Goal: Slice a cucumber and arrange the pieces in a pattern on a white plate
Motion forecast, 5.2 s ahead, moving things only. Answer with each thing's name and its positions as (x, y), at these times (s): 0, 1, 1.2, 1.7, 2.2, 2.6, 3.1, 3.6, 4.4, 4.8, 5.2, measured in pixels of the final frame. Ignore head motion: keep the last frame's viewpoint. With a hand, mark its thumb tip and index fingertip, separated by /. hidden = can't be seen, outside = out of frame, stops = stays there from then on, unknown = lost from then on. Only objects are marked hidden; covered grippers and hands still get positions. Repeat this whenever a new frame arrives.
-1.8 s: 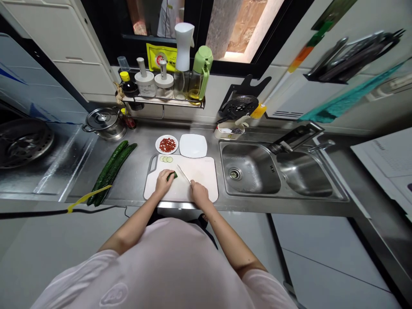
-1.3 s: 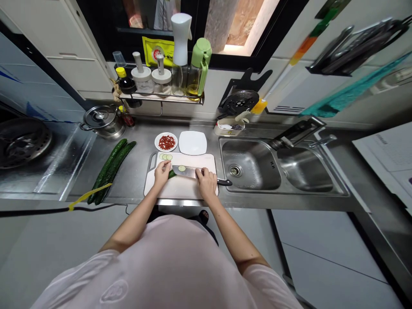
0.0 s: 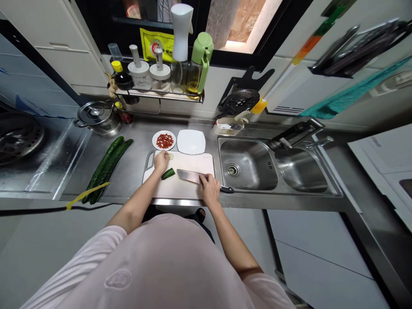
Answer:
black-handled kitchen knife: (194, 178) (194, 179) (194, 177) (188, 173) (182, 172) (179, 175) stops
left hand: (168, 157)/(168, 155) (167, 156)/(167, 155) (165, 161)/(166, 161) (165, 171)/(167, 169) (168, 172)/(170, 169) (170, 174)/(173, 170) stops
right hand: (203, 183)/(200, 175) (202, 185)/(199, 176) (202, 185)/(200, 177) (193, 181)/(193, 181) (186, 180)/(187, 181) (183, 181)/(184, 180) (182, 182)/(182, 180) (182, 183)/(183, 181) (184, 187)/(183, 184) stops

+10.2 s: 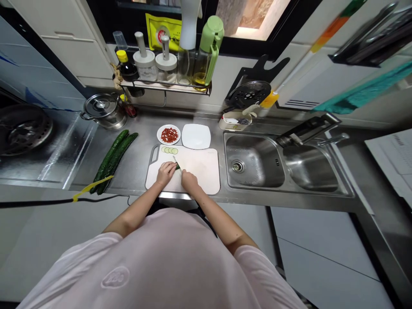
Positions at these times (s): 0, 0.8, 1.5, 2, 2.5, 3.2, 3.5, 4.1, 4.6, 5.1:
black-handled kitchen knife: (180, 167) (179, 167) (180, 169) (179, 166) (182, 172) (183, 174) (184, 176) (190, 174) (194, 170) (196, 171)
left hand: (175, 168)/(178, 165) (175, 168)/(177, 165) (175, 168)/(177, 165) (174, 168)/(177, 165) (175, 168)/(177, 165) (175, 168)/(177, 164) (175, 168)/(177, 165) (175, 166)/(176, 164) (171, 163)/(173, 160) (187, 167)/(187, 161)
right hand: (186, 178)/(183, 175) (185, 178)/(183, 175) (186, 179)/(183, 177) (185, 177)/(183, 175) (188, 182)/(185, 179) (189, 186)/(187, 183) (190, 187)/(188, 184) (194, 183)/(194, 182) (202, 176)/(199, 169) (202, 174)/(199, 167)

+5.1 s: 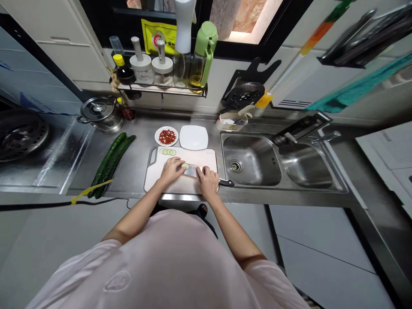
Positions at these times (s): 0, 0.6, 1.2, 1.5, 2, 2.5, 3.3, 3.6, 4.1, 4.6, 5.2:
black-handled kitchen knife: (194, 172) (198, 175) (199, 175) (199, 174) (199, 176) (199, 175) (194, 172) (192, 169) (187, 171) (183, 171) (181, 169)
thin cucumber slice: (185, 167) (176, 157) (177, 153) stops
left hand: (185, 167)/(185, 162) (175, 157)/(174, 155) (175, 153)/(174, 152) (174, 155)/(175, 152) (174, 155)/(176, 152) (175, 155)/(177, 153) (170, 169)/(170, 165) (174, 171)/(173, 164) stops
right hand: (200, 175)/(197, 167) (207, 181)/(204, 174) (207, 182)/(205, 174) (206, 182)/(204, 174) (207, 182)/(204, 175) (206, 183)/(204, 175) (202, 179)/(200, 174) (197, 178)/(195, 174) (190, 177)/(190, 178) (187, 178)/(187, 177) (185, 177)/(185, 177)

